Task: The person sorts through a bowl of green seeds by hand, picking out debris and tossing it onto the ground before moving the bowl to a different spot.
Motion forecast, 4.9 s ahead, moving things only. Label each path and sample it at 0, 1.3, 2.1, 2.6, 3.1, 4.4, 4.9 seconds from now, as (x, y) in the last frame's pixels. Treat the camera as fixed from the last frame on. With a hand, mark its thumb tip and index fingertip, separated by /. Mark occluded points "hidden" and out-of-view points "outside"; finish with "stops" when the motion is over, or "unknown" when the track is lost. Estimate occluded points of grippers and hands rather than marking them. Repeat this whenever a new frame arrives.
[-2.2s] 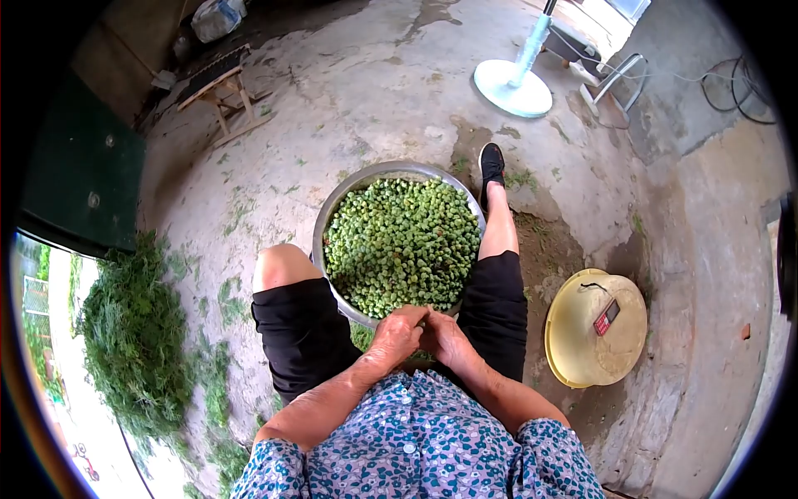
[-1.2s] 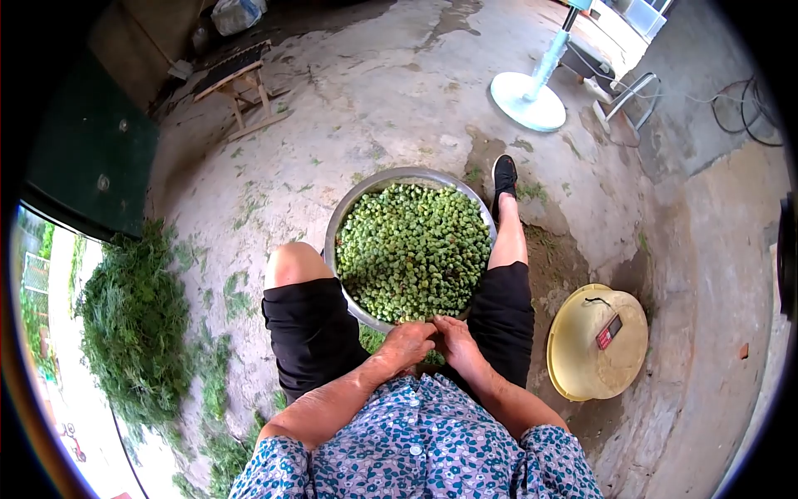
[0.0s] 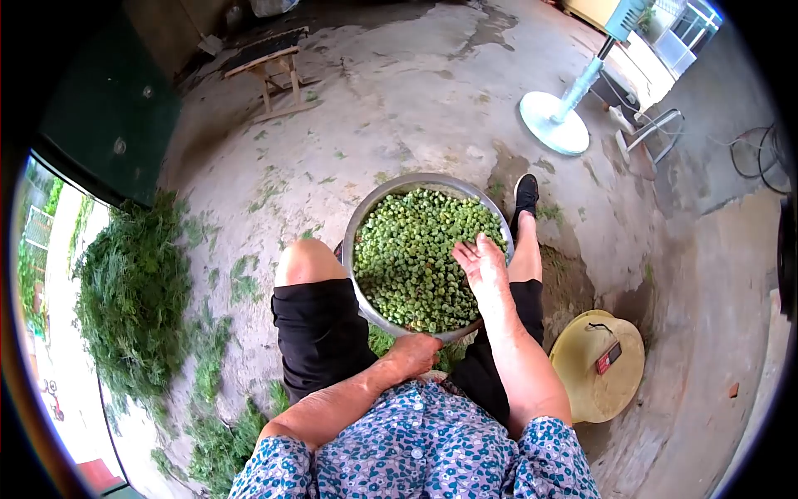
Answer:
small green seed sprig: hidden (424, 222) (423, 306) (434, 317) hidden hidden hidden
left hand: (435, 360)/(432, 353) (432, 338)/(431, 332) (425, 309)/(424, 306) (412, 308)/(413, 302) (421, 327)/(425, 315) (387, 116)/(391, 118) (392, 118)/(396, 119)
right hand: (481, 233)/(472, 235) (419, 224)/(419, 225) (429, 307)/(430, 304) (433, 320)/(436, 315) (437, 316)/(422, 320) (428, 255)/(458, 239) (421, 220)/(441, 207)

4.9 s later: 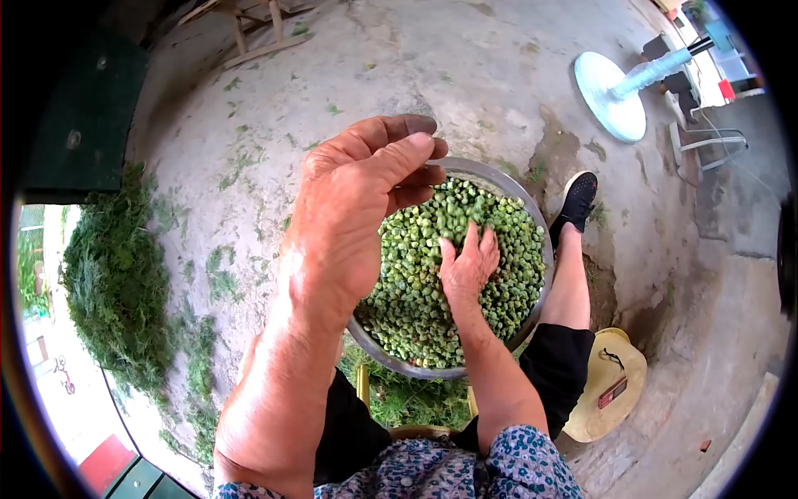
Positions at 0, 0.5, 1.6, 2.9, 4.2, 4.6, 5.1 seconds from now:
small green seed sprig: hidden hidden hidden (516, 210) (517, 248) hidden hidden
left hand: (420, 135)/(428, 129) (406, 127)/(416, 122) (444, 134)/(452, 132) (512, 231)/(500, 202) (496, 269)/(489, 244) (452, 221)/(440, 189) (453, 213)/(443, 187)
right hand: (442, 240)/(474, 222) (415, 283)/(451, 255) (424, 210)/(441, 186) (525, 214)/(521, 204) (539, 255)/(532, 239) (403, 373)/(406, 375) (475, 294)/(476, 280)

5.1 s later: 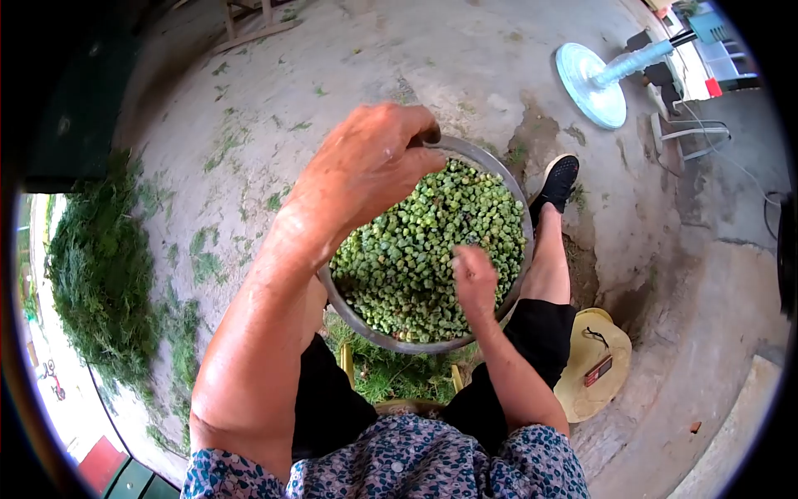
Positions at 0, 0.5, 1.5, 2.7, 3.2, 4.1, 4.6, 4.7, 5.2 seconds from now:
left hand: (434, 158)/(424, 139) (450, 172)/(443, 149) (449, 172)/(447, 150) (454, 206)/(453, 181) (472, 225)/(471, 209) (445, 203)/(461, 188) (444, 136)/(445, 121) (443, 136)/(445, 120) (430, 136)/(432, 120)
right hand: (457, 261)/(457, 247) (489, 204)/(509, 192) (397, 242)/(407, 215) (488, 215)/(484, 208) (493, 223)/(486, 219) (420, 318)/(417, 309) (490, 187)/(503, 174) (475, 188)/(490, 176) (455, 194)/(472, 177)

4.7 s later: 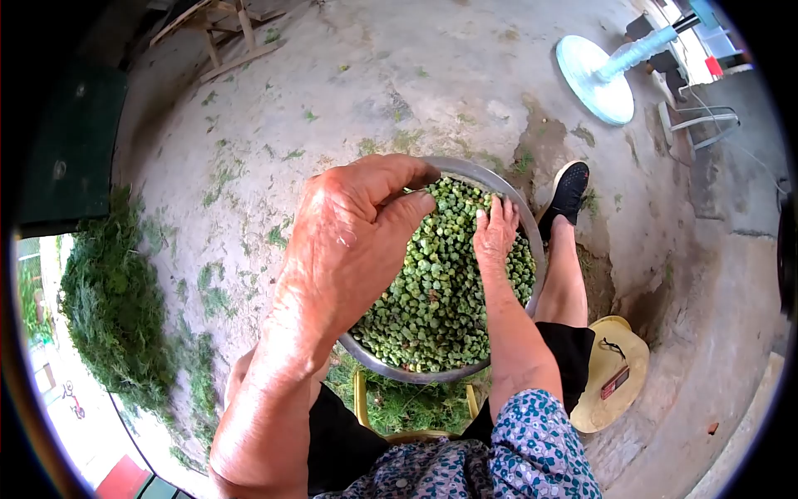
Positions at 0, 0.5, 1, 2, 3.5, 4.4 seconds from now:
small green seed sprig: hidden hidden (466, 211) (454, 412) hidden hidden
left hand: (423, 201)/(426, 176) (406, 206)/(410, 180) (404, 211)/(405, 184) (457, 428)/(454, 413) (427, 377)/(428, 364) (459, 285)/(454, 249)
right hand: (480, 212)/(494, 196) (458, 220)/(476, 200) (462, 214)/(466, 208) (453, 420)/(460, 409) (575, 441)/(580, 420) (632, 288)/(630, 268)

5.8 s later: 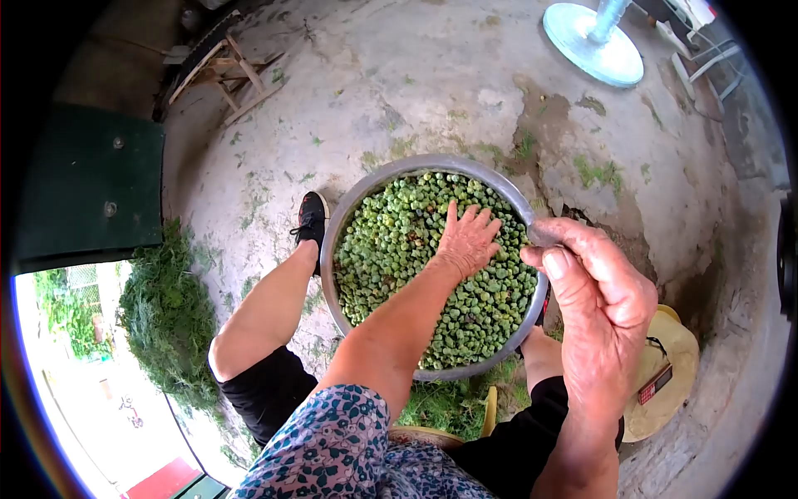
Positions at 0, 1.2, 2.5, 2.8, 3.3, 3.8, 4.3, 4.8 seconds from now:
left hand: (495, 246)/(496, 222) (461, 233)/(453, 227) (408, 303)/(411, 301) (394, 306)/(397, 304) (368, 364)/(369, 355) (384, 363)/(385, 366) (530, 295)/(541, 285) (528, 284)/(532, 273)
right hand: (555, 251)/(550, 230) (591, 265)/(583, 234) (437, 319)/(440, 295) (441, 322)/(436, 309) (436, 306)/(426, 287) (539, 278)/(544, 251) (662, 311)/(658, 289) (678, 329)/(671, 298)

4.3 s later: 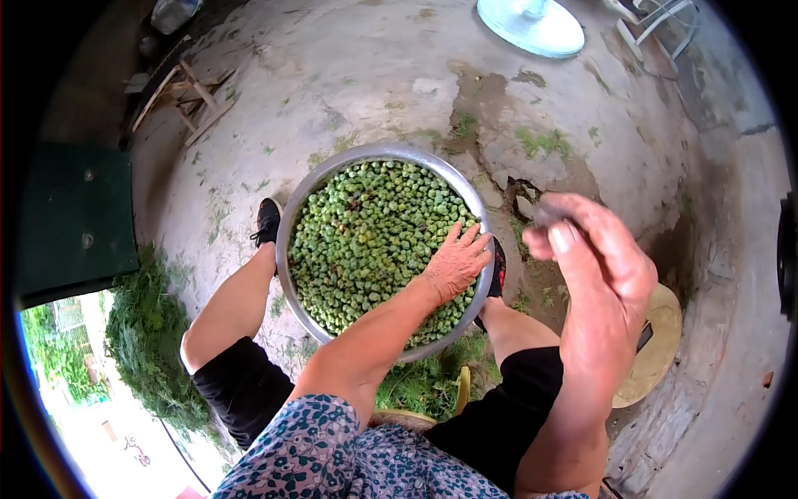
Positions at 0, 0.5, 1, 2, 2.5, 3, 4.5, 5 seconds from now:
left hand: (475, 264)/(485, 253) (472, 254)/(474, 243) (466, 252)/(473, 239) (400, 236)/(402, 225) (378, 237)/(374, 209) (451, 209)/(450, 188) (380, 268)/(379, 247) (399, 211)/(395, 207)
right hand: (562, 230)/(555, 209) (593, 247)/(579, 218) (564, 255)/(553, 232) (548, 231)/(537, 210) (541, 244)/(531, 221) (552, 246)/(536, 221) (520, 229)/(510, 206) (505, 233)/(495, 210)

